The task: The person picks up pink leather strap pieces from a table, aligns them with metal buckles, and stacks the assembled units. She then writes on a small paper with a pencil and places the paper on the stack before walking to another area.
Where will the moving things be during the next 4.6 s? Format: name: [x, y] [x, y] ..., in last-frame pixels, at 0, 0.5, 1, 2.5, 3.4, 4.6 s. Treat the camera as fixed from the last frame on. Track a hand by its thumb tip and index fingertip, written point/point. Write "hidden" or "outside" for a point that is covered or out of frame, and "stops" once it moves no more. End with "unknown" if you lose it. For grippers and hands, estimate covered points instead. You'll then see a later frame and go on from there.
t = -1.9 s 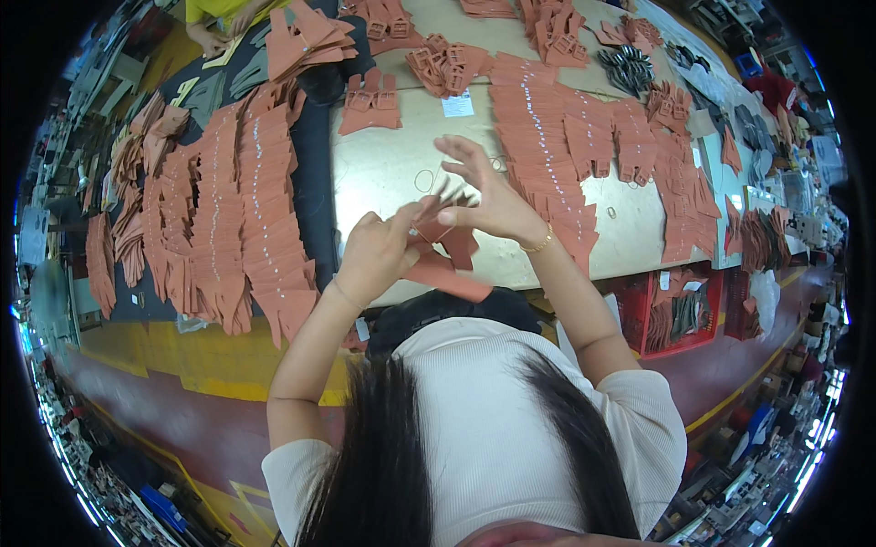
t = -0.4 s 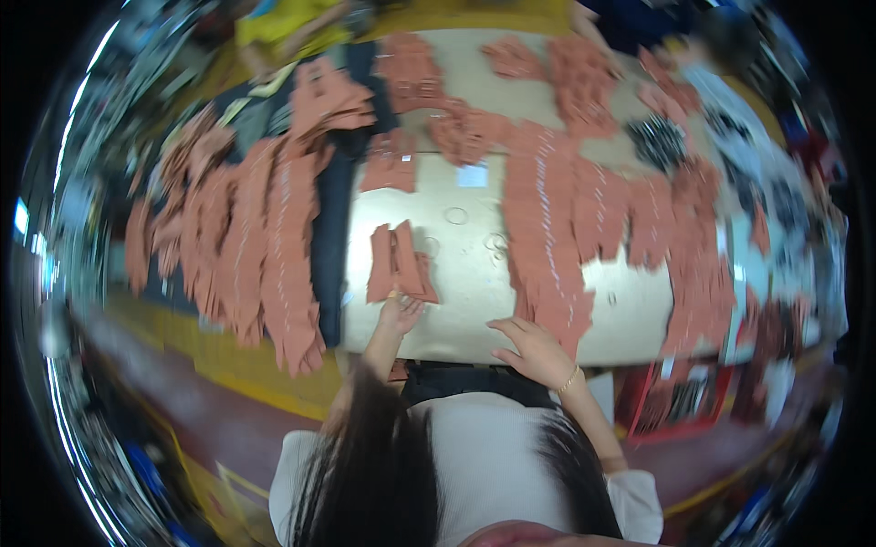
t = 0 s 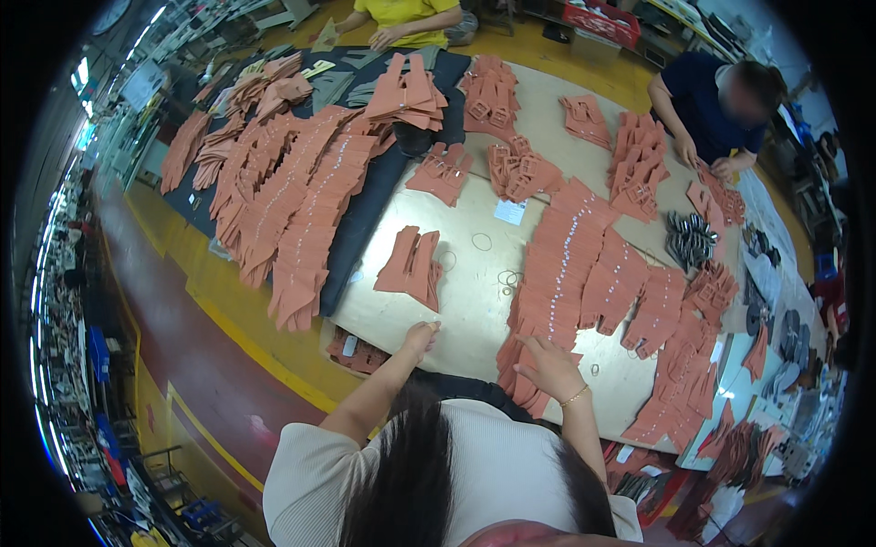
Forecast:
left hand: [439, 322]/[437, 329] [452, 326]/[439, 329] [483, 354]/[488, 338] [474, 329]/[469, 295] [470, 351]/[459, 339] [513, 338]/[506, 291]
right hand: [519, 368]/[521, 337] [488, 375]/[484, 345] [472, 383]/[471, 356] [693, 360]/[692, 358] [717, 364]/[722, 356] [579, 314]/[582, 317]

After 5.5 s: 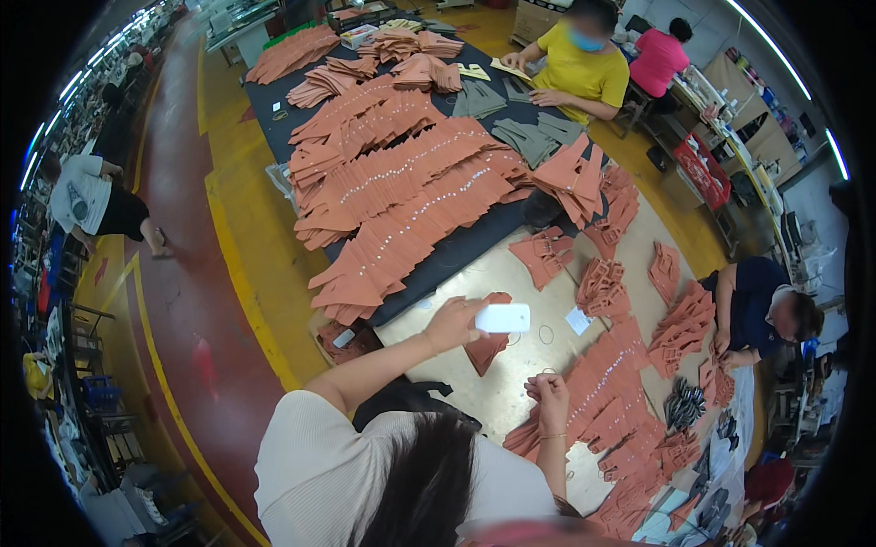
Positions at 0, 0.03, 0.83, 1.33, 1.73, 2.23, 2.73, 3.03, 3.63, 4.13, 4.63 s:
small white paper tag: [502, 319] [500, 312] [480, 250] [487, 255] [487, 259] [487, 261] [487, 251] [482, 280] [477, 397] stops
yellow and black pencil: hidden hidden hidden hidden hidden [554, 124] [541, 299] [583, 448] [493, 415] stops
left hand: [486, 339]/[488, 306] [484, 332]/[483, 298] [472, 266]/[469, 239] [474, 269]/[470, 242] [473, 273]/[470, 247] [472, 275]/[471, 249] [470, 262]/[470, 236] [468, 299]/[470, 267] [468, 412]/[479, 385] [468, 404]/[478, 385] [471, 404]/[481, 385]
right hand: [542, 375]/[539, 378] [540, 375]/[538, 377] [507, 222]/[506, 225] [517, 111]/[509, 114] [534, 101]/[523, 107] [548, 114]/[536, 113] [508, 284]/[504, 290] [566, 414]/[566, 418] [489, 393]/[493, 404] stops

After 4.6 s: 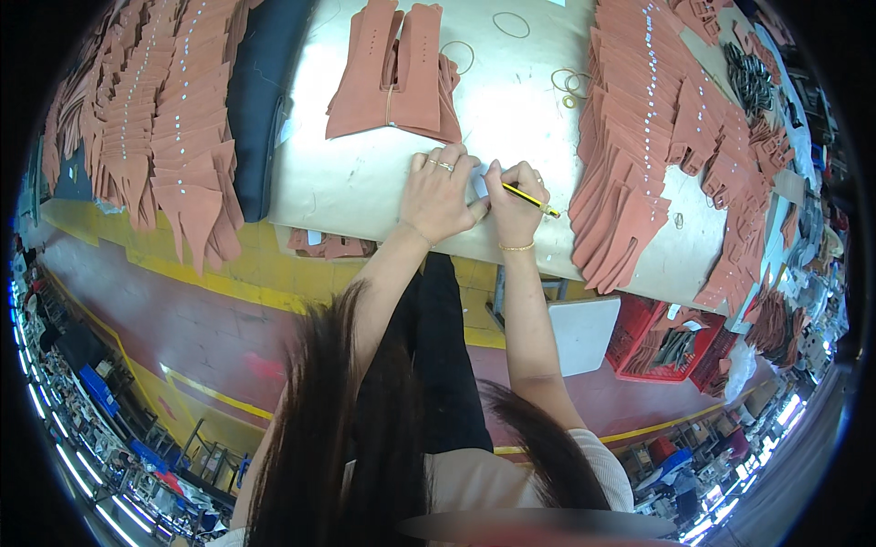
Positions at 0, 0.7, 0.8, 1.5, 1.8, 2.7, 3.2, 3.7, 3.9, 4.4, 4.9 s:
small white paper tag: [479, 182] [482, 179] [483, 181] [489, 181] [489, 180] [496, 177] [501, 176] [501, 176] [501, 175] [500, 175] [493, 178]
yellow and black pencil: [526, 197] [534, 189] [535, 190] [549, 186] [547, 187] [557, 186] [563, 183] [562, 184] [562, 182] [561, 180] [579, 239]
right hand: [493, 164]/[505, 184] [499, 159]/[513, 181] [501, 160]/[514, 182] [516, 158]/[528, 179] [517, 160]/[528, 177] [526, 160]/[536, 176] [530, 155]/[540, 174] [532, 157]/[541, 174] [532, 156]/[542, 173] [527, 153]/[538, 171] [567, 189]/[569, 195]

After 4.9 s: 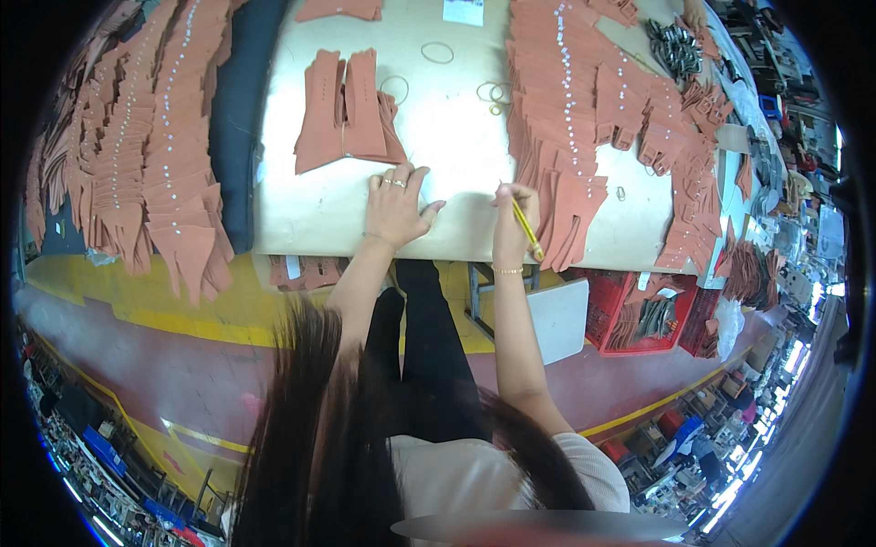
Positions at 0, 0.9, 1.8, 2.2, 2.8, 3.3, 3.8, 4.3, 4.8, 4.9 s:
small white paper tag: [441, 187] [385, 176] [395, 129] [413, 150] [380, 165] [352, 161] [354, 159] [350, 167] [336, 131] [338, 125]
yellow and black pencil: [524, 226] [296, 55] hidden hidden hidden hidden hidden hidden hidden hidden
left hand: [439, 202]/[425, 169] [366, 192]/[358, 177] [324, 133]/[324, 122] [350, 159]/[342, 157] [355, 160]/[350, 162] [344, 167]/[345, 165] [309, 133]/[302, 126] [332, 151]/[312, 129] [316, 126]/[330, 132] [322, 126]/[348, 130]
right hand: [504, 185]/[508, 189] [303, 78]/[316, 81] [397, 78]/[389, 84] [424, 136]/[425, 122] [390, 160]/[395, 152] [371, 150]/[371, 148] [371, 152]/[373, 138] [373, 156]/[399, 139] [391, 141]/[380, 163] [394, 146]/[371, 161]

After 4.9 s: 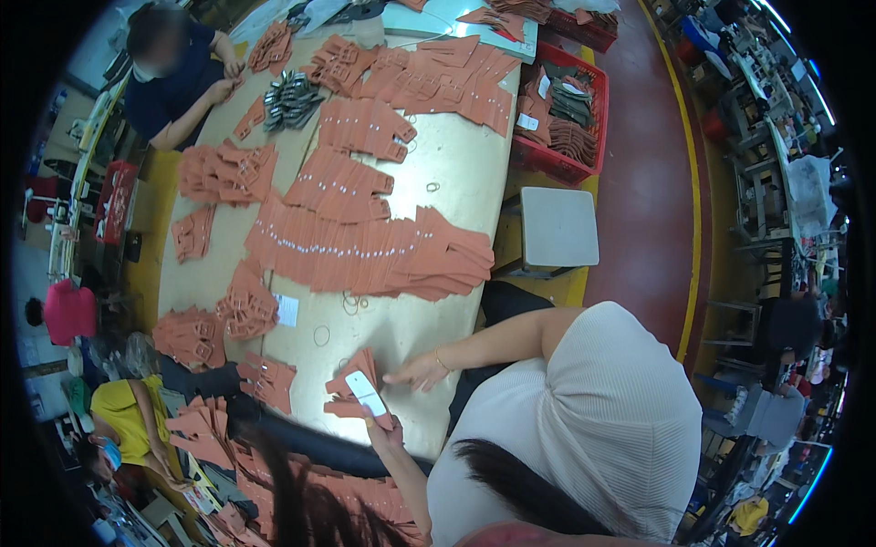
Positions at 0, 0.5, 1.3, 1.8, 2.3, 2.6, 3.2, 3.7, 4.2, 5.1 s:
banded stack of pink leather pieces: [356, 390] [469, 236] [582, 76] [536, 92] stops
small white paper tag: [365, 394] [480, 246] [584, 91] [543, 87] stops
left hand: [365, 414]/[370, 396] [477, 296]/[437, 288] [492, 284]/[474, 276] [493, 309]/[471, 308] [477, 325]/[456, 323] [451, 356]/[434, 354] [300, 395]/[311, 385] [319, 369]/[305, 380] [330, 359]/[316, 359] [653, 282]/[635, 276]
right hand: [383, 378]/[393, 381] [499, 218]/[481, 225] [600, 91]/[588, 86] [482, 157]/[478, 161] [737, 170]/[734, 141] [725, 311]/[755, 271] [366, 465]/[320, 475] [414, 357]/[385, 361] [480, 401]/[447, 390] [714, 302]/[712, 279]

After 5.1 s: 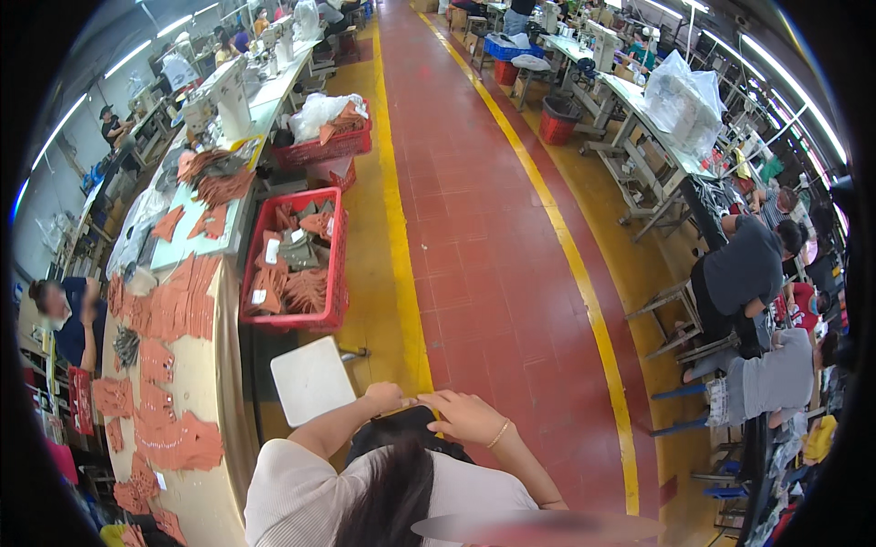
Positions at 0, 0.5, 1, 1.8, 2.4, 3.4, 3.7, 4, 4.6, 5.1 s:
left hand: [413, 404]/[394, 404] [407, 299]/[395, 306] [436, 207]/[428, 217] [424, 96]/[420, 101] [405, 77]/[401, 82] [394, 45]/[390, 48] [399, 2]/[399, 4] outside outside outside
right hand: [431, 427]/[424, 395] [528, 347]/[529, 349] [522, 209]/[524, 213] [496, 132]/[498, 137] [442, 46]/[442, 48] [428, 22]/[428, 23] [452, 34]/[453, 36] [443, 27]/[445, 29] [417, 14]/[418, 16] [416, 12]/[418, 14]

